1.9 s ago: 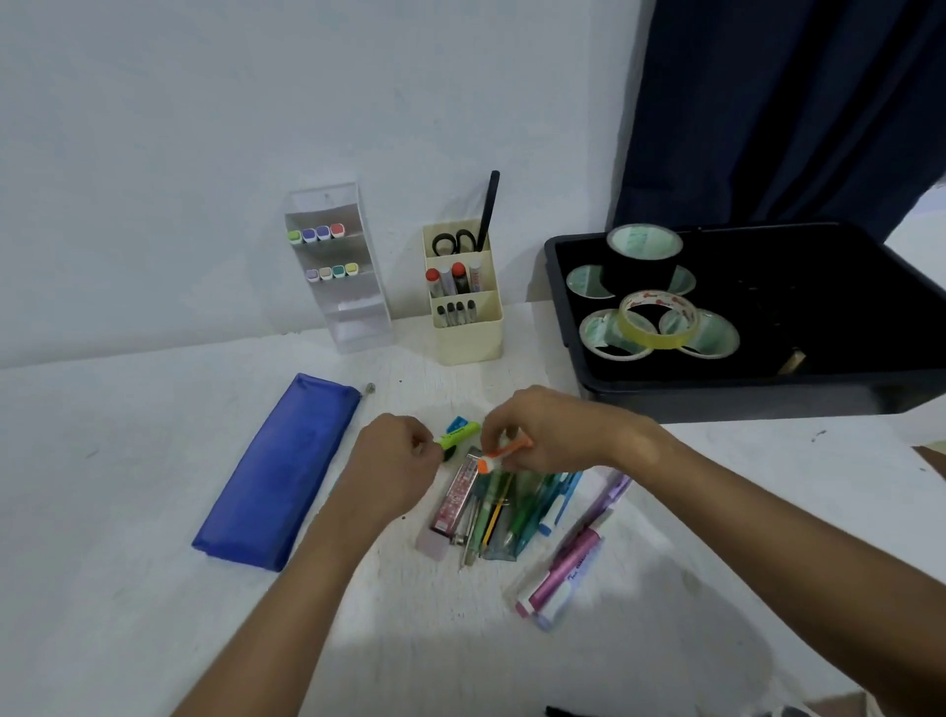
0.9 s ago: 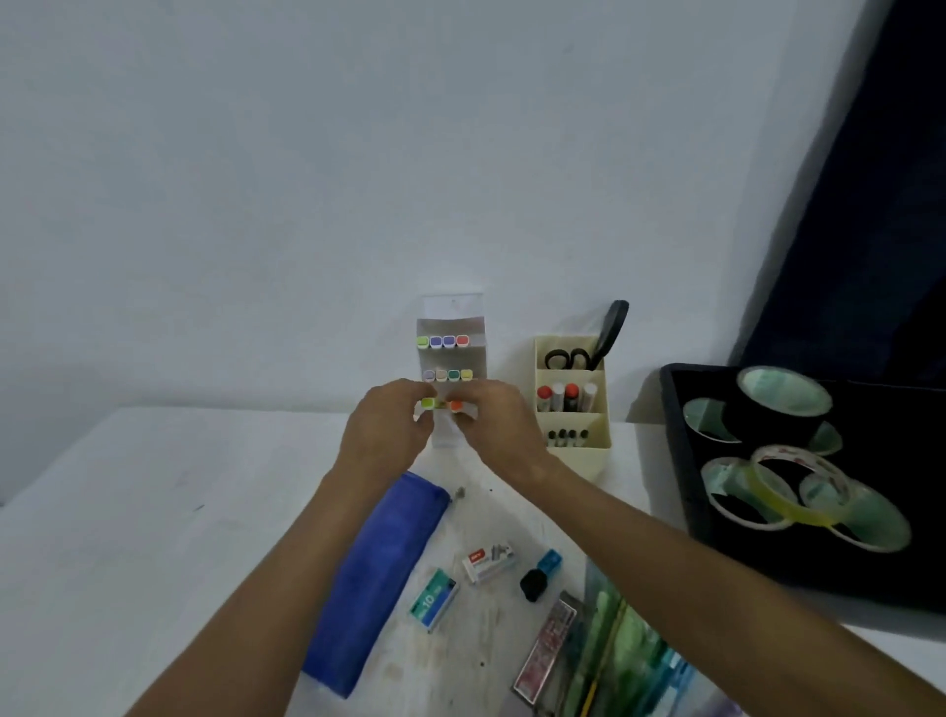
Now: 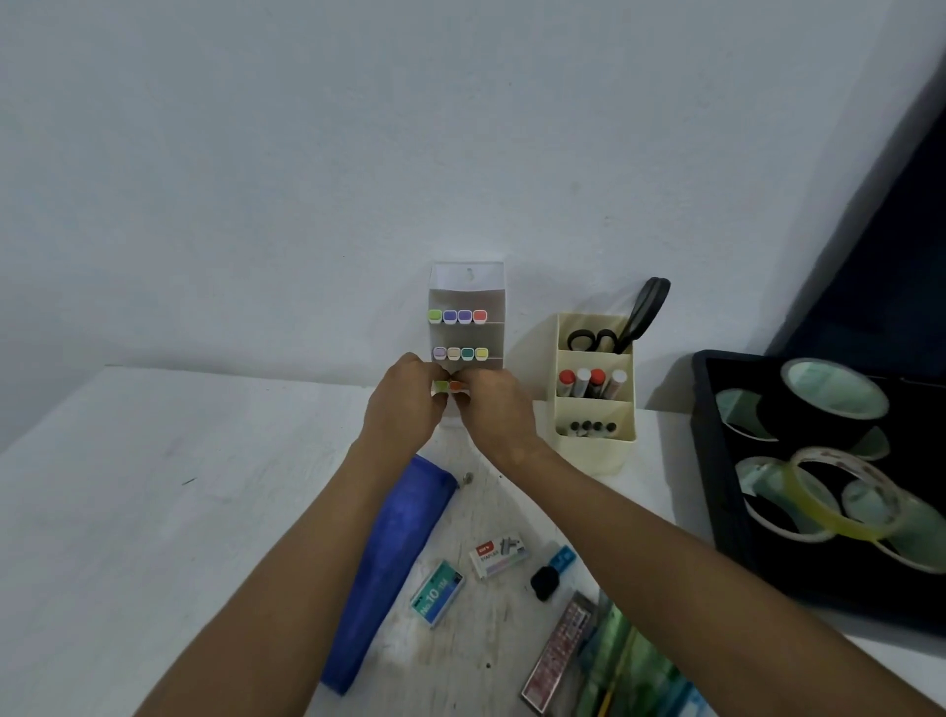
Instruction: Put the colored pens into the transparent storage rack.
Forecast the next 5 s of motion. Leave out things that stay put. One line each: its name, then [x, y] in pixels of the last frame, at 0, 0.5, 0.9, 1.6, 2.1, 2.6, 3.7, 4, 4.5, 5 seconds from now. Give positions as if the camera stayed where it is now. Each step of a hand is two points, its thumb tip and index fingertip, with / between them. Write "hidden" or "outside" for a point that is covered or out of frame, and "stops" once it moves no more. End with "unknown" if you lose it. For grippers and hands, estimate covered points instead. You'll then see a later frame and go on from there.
pink marker: outside outside outside outside outside outside [460, 384] stops
blue marker: outside outside outside [695, 707] [703, 702] [686, 716] [499, 378] [476, 385] stops
left hand: [442, 386]/[448, 374] [455, 432]/[461, 397] [574, 593]/[575, 561] [673, 693]/[670, 666] outside outside [461, 388]/[467, 372] [464, 390]/[470, 380] stops
right hand: [457, 381]/[453, 376] [479, 429]/[464, 399] [632, 608]/[615, 591] [719, 713]/[696, 671] [720, 693]/[700, 660] outside/[662, 697] [492, 382]/[487, 362] [480, 380]/[464, 376] [478, 392]/[466, 379] [483, 389]/[474, 385]

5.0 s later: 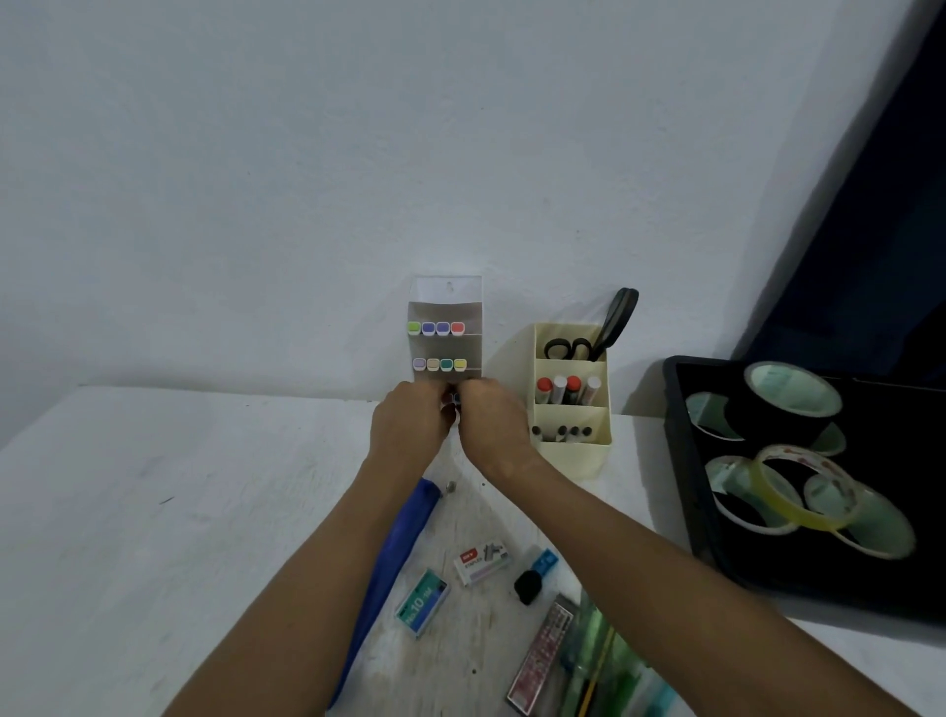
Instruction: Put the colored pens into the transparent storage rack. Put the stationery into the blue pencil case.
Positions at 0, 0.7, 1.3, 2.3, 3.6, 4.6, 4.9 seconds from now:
pale lavender marker: outside outside outside [469, 450] hidden hidden [472, 395]
blue mesh pencil case: [389, 569] [389, 569] [389, 569] [389, 569] [389, 569] [389, 569] [358, 542]
left hand: [450, 396]/[446, 388] [492, 578]/[484, 552] [487, 579]/[484, 546] [415, 476]/[409, 467] [415, 477]/[408, 452] [418, 473]/[418, 459] [377, 520]/[349, 495]
right hand: [463, 399]/[455, 395] [605, 683]/[592, 657] outside [465, 433]/[460, 393] [455, 398]/[457, 384] [460, 422]/[449, 401] [418, 525]/[407, 520]

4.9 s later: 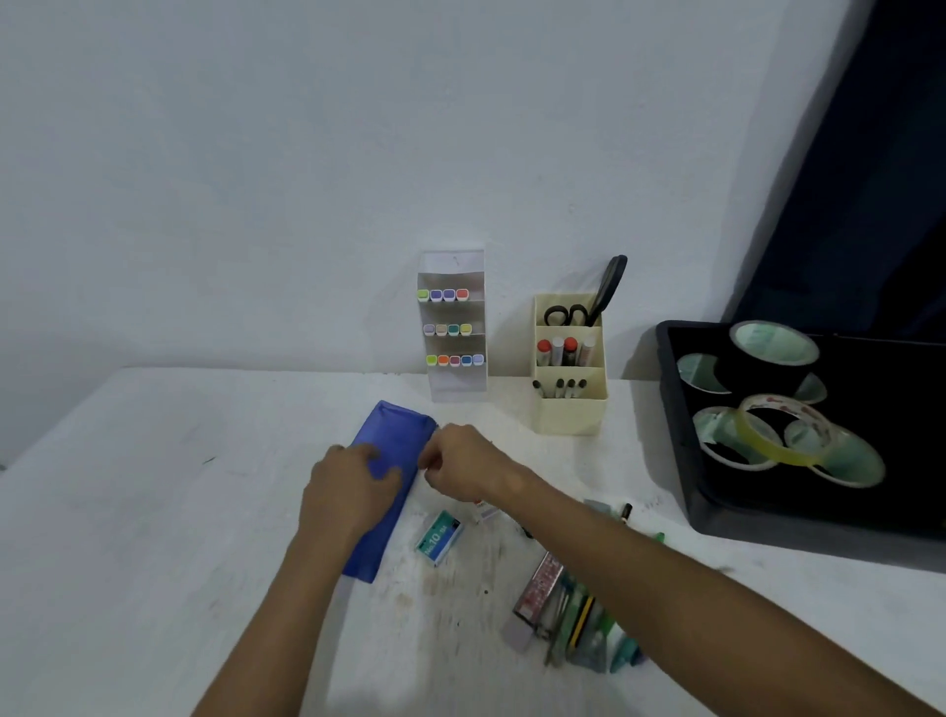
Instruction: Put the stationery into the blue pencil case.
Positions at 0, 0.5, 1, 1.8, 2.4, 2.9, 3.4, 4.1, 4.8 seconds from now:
blue mesh pencil case: [383, 476] [374, 486] [504, 496] [622, 493] [630, 489] [623, 495] [620, 479] stops
green translucent protractor: [617, 563] [617, 563] [617, 563] [617, 563] [623, 565] [620, 464] [662, 510] stops
clear gray ruler: [591, 606] [591, 606] [591, 606] [591, 606] [591, 606] [591, 606] [593, 604] [595, 602] [578, 554]
left hand: [398, 467]/[372, 449] [364, 509]/[359, 541] [477, 527]/[470, 495] [498, 552]/[479, 521] [615, 561]/[583, 542] [599, 471]/[598, 441] [646, 471]/[650, 477] [603, 505]/[580, 519] [582, 467]/[583, 472]
right hand: [434, 471]/[424, 468] [393, 485]/[417, 459] [594, 472]/[583, 489] [697, 457]/[650, 440] [704, 453]/[661, 435] [677, 448]/[645, 428] [688, 443]/[663, 456] [701, 440]/[670, 437] [701, 443]/[669, 436]

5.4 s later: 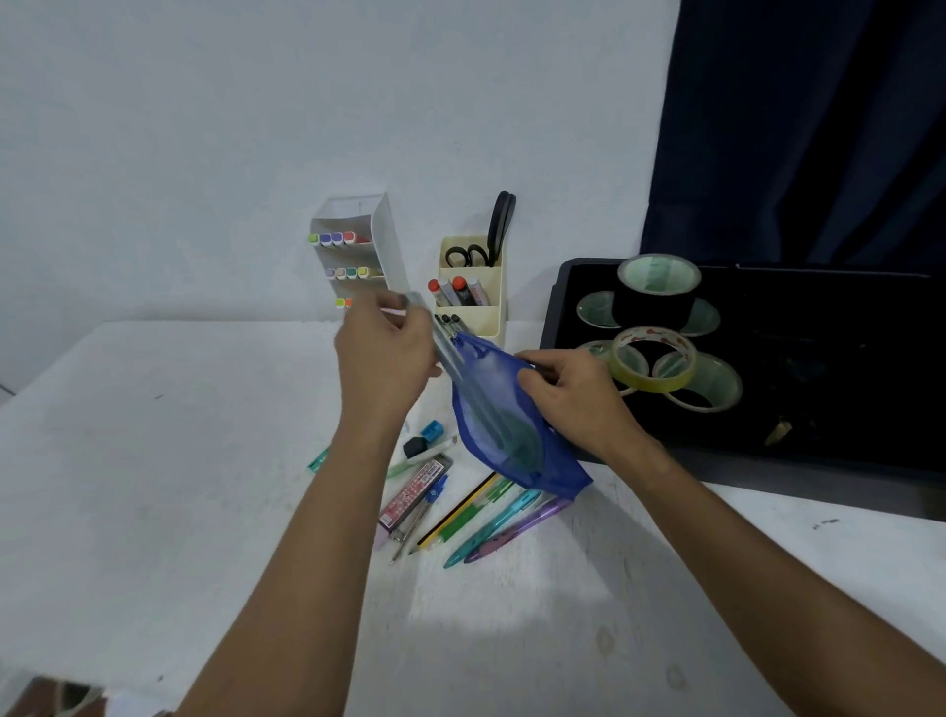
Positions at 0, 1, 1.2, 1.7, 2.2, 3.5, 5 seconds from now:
green translucent protractor: [510, 438] [495, 426] [501, 433] [500, 434] [506, 435] [498, 430] [495, 440]
clear gray ruler: [467, 380] [508, 402] [512, 408] [512, 408] [514, 409] [509, 399] [506, 412]
yellow and black pencil: [455, 512] [455, 512] [480, 490] [474, 499] [465, 432] [529, 391] [530, 406]
purple pen: [519, 529] [519, 529] [519, 529] [519, 529] [519, 529] [499, 498] [516, 404]
teal pen: [492, 526] [492, 526] [492, 526] [492, 526] [492, 526] [492, 526] [507, 495]
left hand: [411, 303]/[406, 303] [467, 488]/[468, 495] [464, 484]/[464, 504] [462, 505]/[463, 495] [453, 423]/[445, 450] [486, 504]/[468, 527] [509, 492]/[495, 495]

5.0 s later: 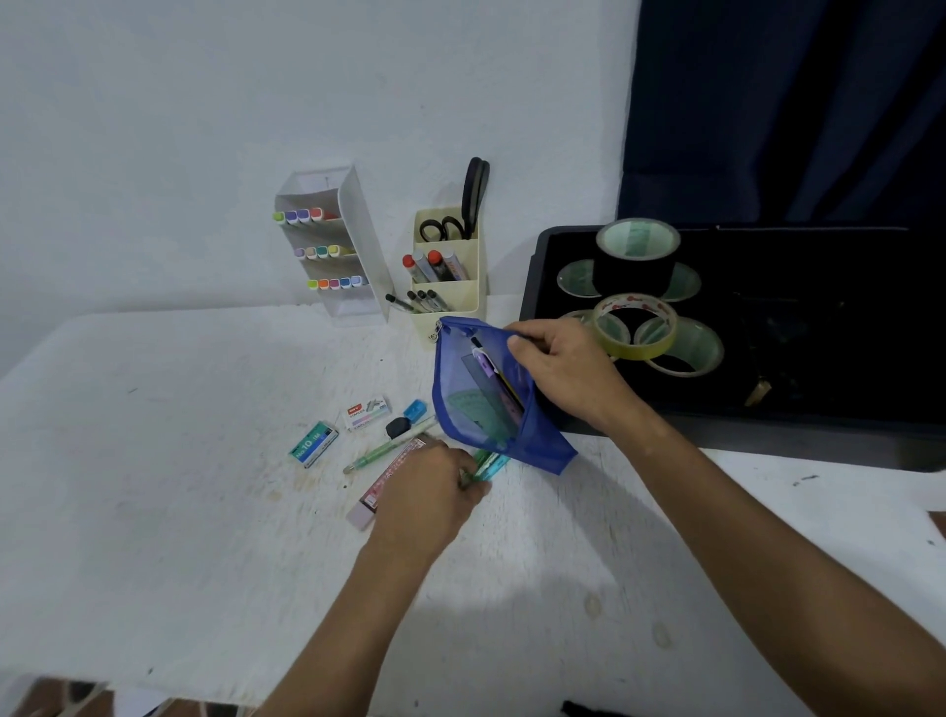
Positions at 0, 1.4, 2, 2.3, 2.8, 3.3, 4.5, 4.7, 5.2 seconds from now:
teal pen: [489, 470] [492, 389] [487, 391] [486, 391] [490, 390] [488, 392] [471, 400] stops
dark green pen: [473, 467] [473, 467] [440, 453] [425, 414] [478, 385] [475, 392] [454, 401] [452, 398] [450, 391]
pale green pen: [389, 446] [389, 446] [389, 446] [389, 446] [389, 446] [409, 427] [398, 438] [400, 402] [464, 390]
left hand: [493, 467]/[480, 471] [426, 410]/[438, 421] [433, 470]/[430, 479] [430, 412]/[431, 425] [479, 379]/[481, 396] [402, 444]/[406, 442] [379, 464]/[380, 486] [403, 442]/[405, 468] [474, 422]/[487, 422]
right hand: [513, 335]/[492, 341] [512, 337]/[498, 344] [512, 335]/[498, 343] [512, 335]/[494, 338] [513, 334]/[497, 339] [511, 332]/[493, 334] [484, 331]/[473, 325] [473, 335]/[473, 335] [475, 332]/[474, 337]

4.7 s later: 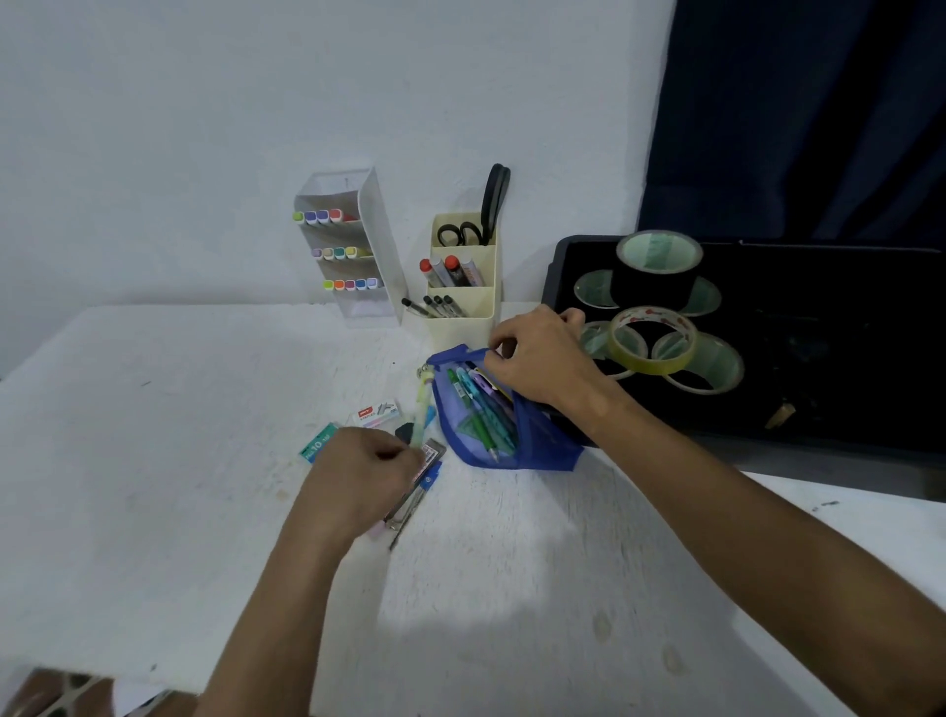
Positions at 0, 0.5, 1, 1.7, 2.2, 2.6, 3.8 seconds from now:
pale green pen: [420, 415] [486, 406] [482, 410] [484, 410] [486, 406] stops
pink pencil lead case: [415, 473] [414, 472] [412, 471] [417, 439] [461, 409] [493, 387] [492, 385]
metal compass with blue top: [415, 503] [415, 503] [415, 503] [415, 503] [415, 503] [415, 503] [474, 418]
left hand: [414, 449]/[415, 476] [486, 431]/[500, 432] [400, 479]/[393, 477] [411, 457]/[398, 459] [495, 387]/[506, 385] [442, 421]/[459, 406] [474, 395]/[474, 403]

